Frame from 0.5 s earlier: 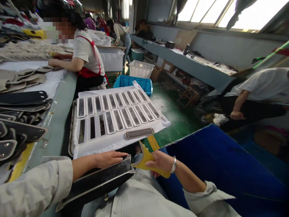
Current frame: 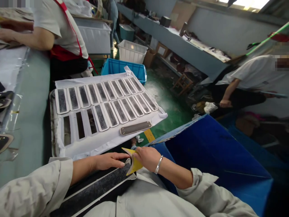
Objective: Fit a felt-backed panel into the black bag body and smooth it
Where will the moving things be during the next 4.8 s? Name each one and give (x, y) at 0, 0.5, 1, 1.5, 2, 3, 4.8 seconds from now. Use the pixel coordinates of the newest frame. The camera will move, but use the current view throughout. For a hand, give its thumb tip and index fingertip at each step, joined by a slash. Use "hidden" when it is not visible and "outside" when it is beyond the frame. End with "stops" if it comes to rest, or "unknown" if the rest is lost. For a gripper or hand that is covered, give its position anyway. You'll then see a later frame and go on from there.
black bag body with felt panel: (95, 192) (96, 186) (96, 190) (96, 188) (94, 188) (97, 188) (98, 199)
yellow plastic scraper: (137, 161) (135, 159) (135, 157) (134, 157) (133, 156) (136, 158) hidden
left hand: (126, 166)/(134, 158) (121, 150)/(132, 162) (122, 149)/(131, 155) (124, 151)/(134, 159) (119, 149)/(128, 160) (122, 157)/(130, 161) (134, 181)/(128, 154)
right hand: (133, 154)/(139, 156) (125, 148)/(132, 153) (121, 150)/(129, 153) (122, 150)/(129, 154) (120, 150)/(128, 153) (123, 153)/(130, 156) unknown

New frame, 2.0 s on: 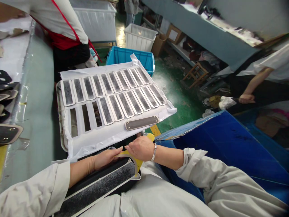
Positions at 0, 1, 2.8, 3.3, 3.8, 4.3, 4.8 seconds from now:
black bag body with felt panel: (98, 186) (101, 186) (102, 198) (98, 202) (100, 205) (97, 202) (94, 198)
yellow plastic scraper: (139, 154) (142, 157) hidden (162, 189) (153, 176) (151, 175) (148, 172)
left hand: (124, 147)/(134, 158) (127, 155)/(135, 160) (139, 183)/(134, 153) (134, 175)/(137, 155) (133, 174)/(140, 156) (132, 173)/(141, 158) (129, 172)/(138, 156)

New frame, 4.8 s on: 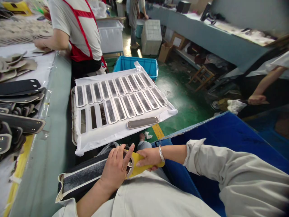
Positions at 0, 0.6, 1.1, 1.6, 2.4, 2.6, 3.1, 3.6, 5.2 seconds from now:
black bag body with felt panel: (93, 175) (92, 174) (92, 176) (92, 176) (88, 176) (91, 179) (92, 182) (90, 180) (91, 179)
yellow plastic scraper: (142, 162) (141, 161) (142, 163) (142, 165) (129, 166) (138, 173) (143, 153) hidden (94, 161)
left hand: (125, 161)/(133, 146) (133, 181)/(131, 148) (130, 175)/(127, 144) (129, 174)/(127, 143) (122, 170)/(123, 144) (124, 174)/(122, 147) (123, 167)/(123, 150) (121, 166)/(124, 152) (35, 190)/(63, 171)
right hand: (137, 167)/(138, 164) (136, 165)/(139, 164) (135, 167)/(138, 169) (135, 166)/(139, 172) (123, 165)/(126, 173) (133, 165)/(134, 176) (135, 151)/(133, 154) unknown

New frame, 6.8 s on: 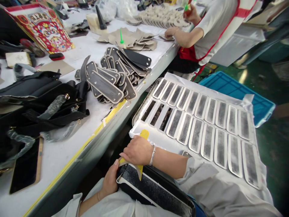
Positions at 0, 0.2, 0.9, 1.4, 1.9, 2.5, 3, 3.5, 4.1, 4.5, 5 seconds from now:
black bag body with felt panel: hidden (154, 192) (148, 195) (142, 201) (150, 200) (152, 197) (146, 201) (147, 203) (151, 195) (152, 193) (153, 194)
yellow plastic scraper: (138, 157) (141, 161) (151, 175) outside outside outside (113, 207) (111, 202) (108, 195) (109, 188) (112, 187)
right hand: (120, 154)/(130, 154) (125, 154)/(133, 156) (137, 159)/(147, 165) outside outside outside/(121, 216) (109, 208)/(114, 202) unknown

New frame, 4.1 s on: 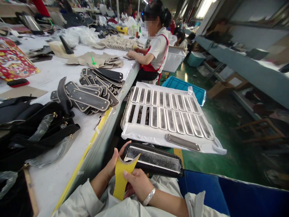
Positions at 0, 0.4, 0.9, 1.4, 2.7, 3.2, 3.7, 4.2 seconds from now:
black bag body with felt panel: (153, 160) (154, 159) (154, 158) (155, 158) (157, 160) (158, 156) (158, 153) (157, 168)
yellow plastic scraper: (123, 175) (122, 172) (124, 169) (128, 169) (131, 170) (136, 166) (141, 163) (157, 186)
left hand: (116, 147)/(129, 142) (116, 145)/(130, 142) (122, 144)/(133, 142) (121, 145)/(132, 142) (129, 145)/(134, 143) (144, 146)/(137, 143) (150, 142)/(141, 144) (122, 152)/(128, 146)
right hand: (123, 172)/(119, 180) (124, 168)/(118, 177) (126, 168)/(120, 177) (128, 166)/(122, 175) (130, 167)/(124, 178) unknown

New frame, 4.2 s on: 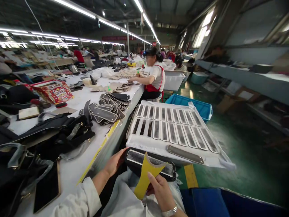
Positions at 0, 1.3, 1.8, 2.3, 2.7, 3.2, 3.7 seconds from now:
yellow plastic scraper: (147, 175) (184, 169) (184, 169) (181, 165) (177, 163) (158, 149) (158, 149)
left hand: (123, 149)/(129, 148) (129, 157)/(131, 149) (132, 157)/(133, 151) (132, 153)/(134, 151) (135, 152)/(137, 152) (134, 151)/(137, 150) (133, 152)/(135, 150)
right hand: (149, 173)/(146, 180) (178, 163)/(175, 164) (180, 164)/(181, 168) (177, 161)/(174, 161) (173, 163)/(172, 158) (160, 155)/(162, 147) (171, 152)/(172, 148)

